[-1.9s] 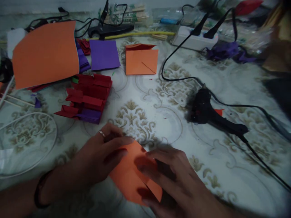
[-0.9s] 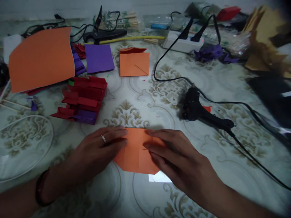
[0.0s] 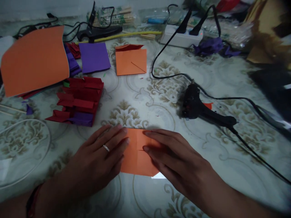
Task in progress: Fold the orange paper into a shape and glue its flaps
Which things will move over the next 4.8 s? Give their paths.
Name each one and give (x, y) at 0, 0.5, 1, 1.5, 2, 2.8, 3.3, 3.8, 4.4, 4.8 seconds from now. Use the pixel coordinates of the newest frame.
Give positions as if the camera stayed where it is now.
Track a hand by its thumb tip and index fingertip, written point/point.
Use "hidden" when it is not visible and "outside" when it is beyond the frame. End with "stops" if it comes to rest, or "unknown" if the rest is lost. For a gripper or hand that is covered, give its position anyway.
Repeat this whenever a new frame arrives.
left hand: (118, 152)/(129, 143) (122, 161)/(139, 153) (114, 151)/(127, 146) (116, 150)/(125, 146) (113, 152)/(124, 148) (114, 156)/(129, 151) (113, 156)/(130, 149) (120, 153)/(126, 140) (128, 171)/(140, 148) (122, 163)/(135, 147)
right hand: (154, 156)/(142, 151) (156, 154)/(145, 149) (159, 155)/(147, 148) (162, 158)/(145, 149) (155, 160)/(140, 149) (156, 166)/(139, 154) (157, 164)/(139, 155) (157, 163)/(140, 155) (155, 163)/(139, 154) (163, 164)/(143, 155)

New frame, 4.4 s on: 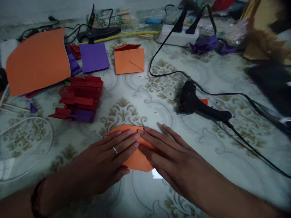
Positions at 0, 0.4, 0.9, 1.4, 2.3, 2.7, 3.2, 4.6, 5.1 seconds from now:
folded orange paper: (137, 151) (136, 148) (137, 149) (138, 151) (140, 150) (141, 149) (144, 150) (127, 147) (136, 159)
left hand: (127, 166)/(139, 144) (121, 158)/(134, 143) (122, 155)/(130, 142) (126, 163)/(139, 143) (125, 163)/(139, 145) (125, 162)/(138, 146) (126, 163)/(140, 144) (136, 190)/(147, 166) (126, 158)/(129, 148)
right hand: (153, 158)/(138, 149) (160, 158)/(141, 150) (159, 165)/(146, 156) (152, 155)/(142, 144) (148, 150)/(147, 131) (158, 150)/(154, 143) (160, 155)/(158, 151) (144, 146)/(121, 134) (131, 143)/(126, 126)

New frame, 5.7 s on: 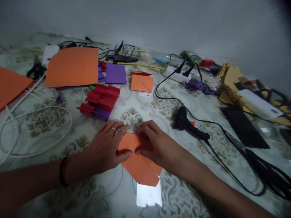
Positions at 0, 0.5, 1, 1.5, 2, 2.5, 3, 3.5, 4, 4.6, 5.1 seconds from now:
folded orange paper: (140, 161) (140, 165) (139, 158) (131, 153) (129, 152) (126, 153) (127, 149) (126, 145) (129, 148) (127, 151) (126, 152)
left hand: (128, 147)/(130, 128) (130, 152)/(135, 137) (127, 144)/(129, 137) (125, 138)/(115, 141) (126, 137)/(116, 139) (128, 140)/(118, 145) (130, 140)/(123, 137) (128, 138)/(125, 130) (127, 134)/(127, 132) (127, 138)/(128, 135) (127, 141)/(125, 143)
right hand: (138, 149)/(135, 136) (139, 156)/(138, 143) (139, 140)/(144, 143) (137, 136)/(142, 143) (136, 136)/(139, 143) (134, 137)/(144, 149) (137, 134)/(142, 145) (135, 137)/(140, 146) (140, 131)/(131, 127) (141, 143)/(128, 141) (135, 141)/(130, 133)

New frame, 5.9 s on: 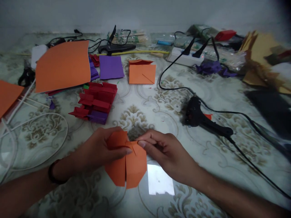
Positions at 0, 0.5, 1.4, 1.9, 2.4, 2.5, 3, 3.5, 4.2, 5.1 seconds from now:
folded orange paper: (126, 160) (126, 150) (126, 149) (128, 147) (129, 145) (129, 144) (129, 144) (130, 145) (133, 154) (134, 163)
left hand: (130, 148)/(122, 149) (128, 138)/(122, 133) (129, 142)/(125, 138) (131, 143)/(126, 137) (129, 140)/(124, 132) (129, 139)/(123, 132) (129, 139)/(124, 132) (129, 138)/(123, 131) (128, 141)/(126, 147) (124, 143)/(134, 143)
right hand: (137, 141)/(138, 150) (139, 158)/(130, 157) (135, 148)/(139, 149) (137, 145)/(138, 126) (132, 145)/(140, 150) (132, 148)/(138, 149) (129, 153)/(135, 146) (140, 138)/(134, 145) (136, 140)/(146, 148) (138, 152)/(137, 144)

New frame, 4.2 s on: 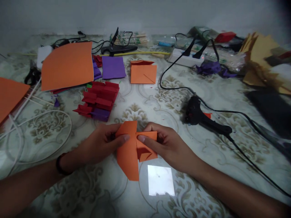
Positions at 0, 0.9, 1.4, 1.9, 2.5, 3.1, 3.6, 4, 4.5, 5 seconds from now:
folded orange paper: (134, 148) (135, 157) (136, 162) (134, 155) (135, 157) (135, 159) (132, 160) (133, 161) (135, 159) (137, 162)
left hand: (130, 136)/(127, 143) (125, 138)/(135, 139) (131, 142)/(136, 143) (132, 141)/(131, 137) (131, 138)/(126, 149) (133, 147)/(127, 155) (132, 146)/(126, 154) (132, 145)/(128, 155) (131, 140)/(130, 151) (131, 151)/(122, 155)
right hand: (137, 135)/(147, 143) (139, 146)/(138, 138) (146, 142)/(136, 145) (138, 141)/(131, 143) (137, 143)/(132, 136) (135, 144)/(130, 138) (136, 144)/(140, 154) (137, 146)/(139, 155) (138, 143)/(140, 149) (137, 142)/(139, 146)

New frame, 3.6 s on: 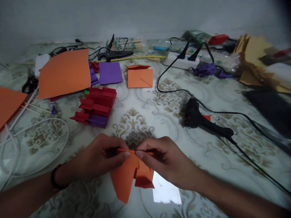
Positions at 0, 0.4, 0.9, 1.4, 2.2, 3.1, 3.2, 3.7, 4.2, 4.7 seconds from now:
folded orange paper: (132, 170) (133, 170) (135, 168) (137, 171) (135, 140) (135, 153) (134, 148) (132, 144) (128, 130) (130, 130)
left hand: (131, 154)/(126, 163) (132, 153)/(128, 163) (130, 148)/(130, 159) (131, 159)/(122, 164) (125, 139)/(129, 137) (128, 151)/(137, 144) (128, 148)/(135, 141) (128, 156)/(135, 136) (128, 147)/(127, 120) (132, 148)/(131, 122)
right hand: (135, 152)/(140, 163) (136, 154)/(139, 164) (137, 150)/(139, 157) (136, 150)/(138, 154) (138, 139)/(139, 131) (134, 145)/(130, 126) (139, 142)/(133, 120) (135, 177)/(127, 169) (133, 155)/(140, 146) (130, 147)/(137, 163)

